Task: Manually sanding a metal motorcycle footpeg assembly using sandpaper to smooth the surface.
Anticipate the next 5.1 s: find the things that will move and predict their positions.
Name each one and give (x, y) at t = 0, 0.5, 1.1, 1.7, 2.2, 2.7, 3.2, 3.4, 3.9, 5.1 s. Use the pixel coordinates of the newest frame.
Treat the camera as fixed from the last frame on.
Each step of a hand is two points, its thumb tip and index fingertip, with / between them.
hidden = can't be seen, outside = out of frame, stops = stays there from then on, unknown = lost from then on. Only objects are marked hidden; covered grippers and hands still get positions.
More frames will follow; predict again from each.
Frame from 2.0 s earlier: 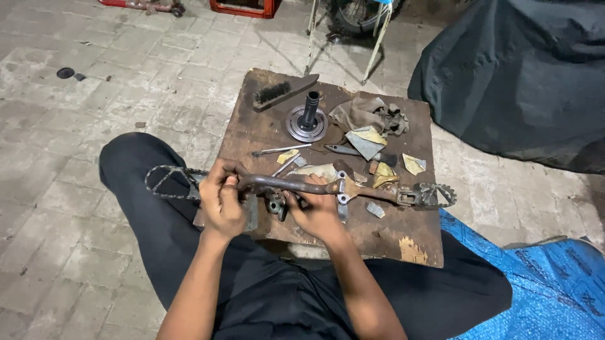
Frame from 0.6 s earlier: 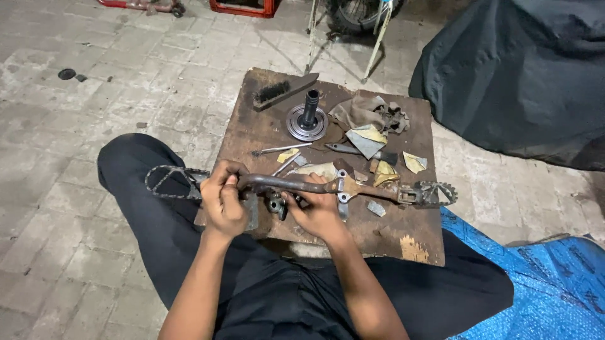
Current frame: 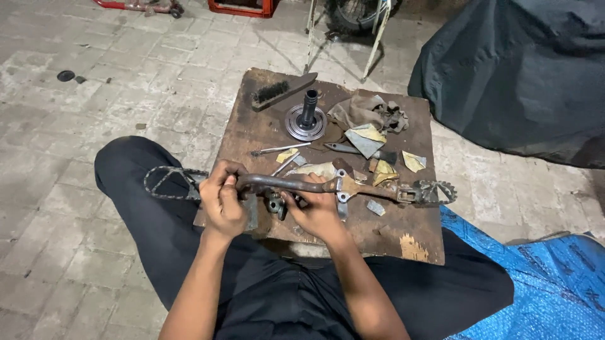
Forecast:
small dark piece of sandpaper: (300, 200) (301, 198) hidden hidden hidden hidden hidden hidden (331, 178) (334, 172)
right hand: (283, 192)/(284, 193) (284, 192)/(287, 194) (294, 187)/(291, 191) (304, 188)/(299, 194) (303, 189)/(299, 193) (295, 189)/(293, 191) (294, 191)/(295, 193) (304, 194)/(305, 189) (311, 194)/(311, 186) (329, 179)/(325, 180)

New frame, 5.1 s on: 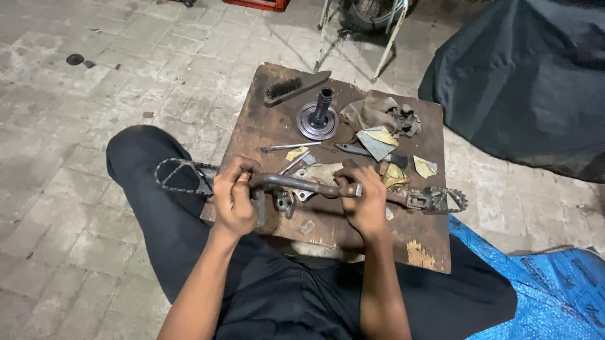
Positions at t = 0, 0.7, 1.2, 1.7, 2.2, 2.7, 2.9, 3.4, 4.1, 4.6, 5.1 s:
right hand: (341, 180)/(337, 180) (319, 188)/(315, 192) (320, 194)/(312, 196) (322, 188)/(317, 198) (321, 191)/(315, 195) (314, 194)/(308, 196) (314, 193)/(310, 196) (305, 207)/(297, 209) (313, 208)/(303, 211) (308, 208)/(301, 212) (318, 205)/(311, 206)

